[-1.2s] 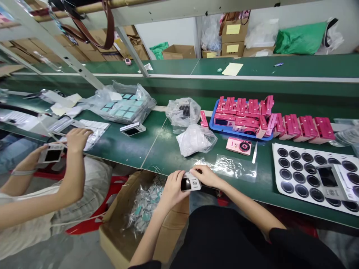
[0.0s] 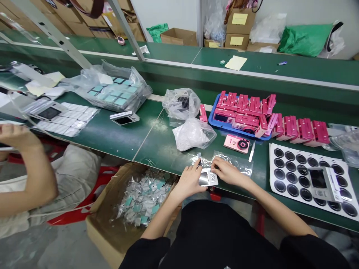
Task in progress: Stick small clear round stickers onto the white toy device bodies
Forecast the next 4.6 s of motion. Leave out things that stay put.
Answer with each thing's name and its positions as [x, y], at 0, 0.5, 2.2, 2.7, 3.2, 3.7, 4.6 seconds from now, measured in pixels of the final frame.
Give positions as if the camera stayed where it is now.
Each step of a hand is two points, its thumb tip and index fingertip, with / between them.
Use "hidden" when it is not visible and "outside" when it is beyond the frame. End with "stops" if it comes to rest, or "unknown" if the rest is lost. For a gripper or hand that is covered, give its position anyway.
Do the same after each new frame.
white toy camera: [208, 178] [215, 179] [208, 189] [200, 192] [212, 194] [210, 196] [218, 190]
left hand: [205, 186]/[203, 171] [209, 184]/[211, 169] [201, 176]/[216, 177] [193, 175]/[213, 182] [205, 176]/[223, 188] [202, 178]/[219, 189] [220, 192]/[220, 192]
right hand: [213, 168]/[213, 171] [217, 173]/[217, 170] [208, 142]/[202, 142] [185, 130]/[185, 131] [215, 143]/[213, 144] [201, 143]/[201, 142] [224, 187]/[225, 188]

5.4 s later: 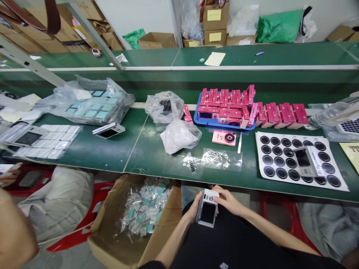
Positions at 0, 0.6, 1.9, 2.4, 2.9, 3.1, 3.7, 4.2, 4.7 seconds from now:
white toy camera: [208, 208] [207, 201] [128, 144] [108, 135] [108, 135] [108, 135] [108, 135] hidden hidden
white toy camera: [307, 161] [307, 161] [307, 161] [307, 161] [261, 164] [224, 176] [216, 173] stops
left hand: [202, 189]/[220, 208] [201, 183]/[217, 193] [135, 142]/[134, 141] [124, 139]/[121, 136] [212, 178]/[211, 159] [218, 186]/[216, 153] [218, 189]/[206, 159] [216, 185]/[203, 158] [214, 188]/[202, 159]

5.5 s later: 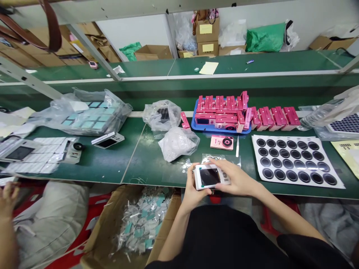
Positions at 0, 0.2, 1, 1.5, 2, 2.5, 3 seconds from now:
white toy camera: [211, 176] [210, 177] [209, 176] [211, 182] [204, 221] [198, 194] [193, 193]
left hand: [210, 191]/[197, 164] [211, 191]/[197, 164] [206, 192]/[196, 165] [209, 198]/[196, 169] [187, 204]/[207, 200] [191, 187]/[193, 175] [185, 181]/[196, 185]
right hand: [216, 182]/[208, 159] [212, 188]/[205, 164] [211, 188]/[205, 165] [220, 160]/[208, 164] [197, 192]/[201, 196] [188, 163]/[187, 163] [190, 170]/[190, 172]

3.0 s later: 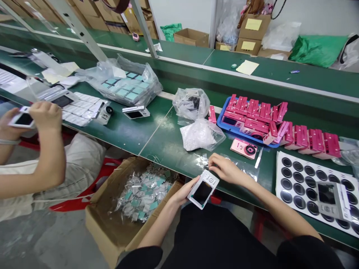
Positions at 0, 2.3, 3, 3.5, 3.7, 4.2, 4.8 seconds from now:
white toy camera: [204, 190] hidden [196, 196] [202, 195] [203, 197] [211, 198] [236, 198]
right hand: [210, 167]/[209, 169] [236, 179]/[233, 175] [196, 133]/[194, 134] unknown

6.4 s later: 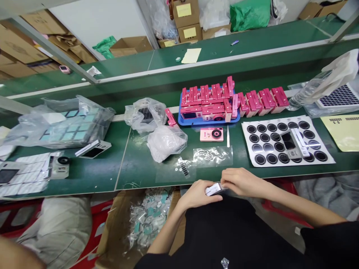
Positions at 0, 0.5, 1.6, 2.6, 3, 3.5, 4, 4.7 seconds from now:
white toy camera: [214, 190] [206, 207] [116, 158] [92, 157] stops
white toy camera: [293, 143] [293, 143] [293, 143] [227, 161] [199, 169] [205, 173] stops
left hand: [222, 199]/[216, 196] [198, 190]/[218, 203] [120, 153]/[114, 159] [192, 180]/[197, 160] [187, 187]/[187, 160] [198, 191]/[193, 164] stops
right hand: [223, 182]/[223, 187] [212, 189]/[212, 200] [236, 173]/[232, 174] unknown

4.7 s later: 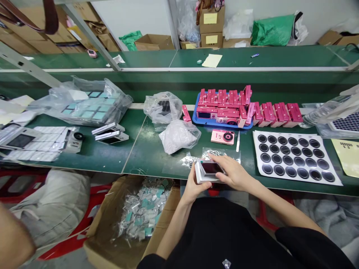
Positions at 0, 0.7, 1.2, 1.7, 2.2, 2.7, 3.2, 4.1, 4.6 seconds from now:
white toy camera: [211, 171] [211, 173] [210, 173] [207, 179] [193, 185] [189, 181] [200, 182] [208, 183] [210, 203]
left hand: [211, 183]/[204, 161] [210, 186]/[203, 163] [211, 184]/[205, 163] [204, 191]/[201, 168] [191, 190]/[191, 169] [187, 189]/[187, 170] [198, 199]/[193, 172] [200, 204]/[197, 171] [209, 197]/[221, 197]
right hand: [214, 172]/[207, 153] [216, 169]/[208, 153] [212, 183]/[205, 162] [211, 152]/[205, 151] [189, 158]/[188, 159] [192, 160]/[192, 161] [210, 174]/[212, 176] [218, 172]/[213, 171] [187, 139]/[184, 143]

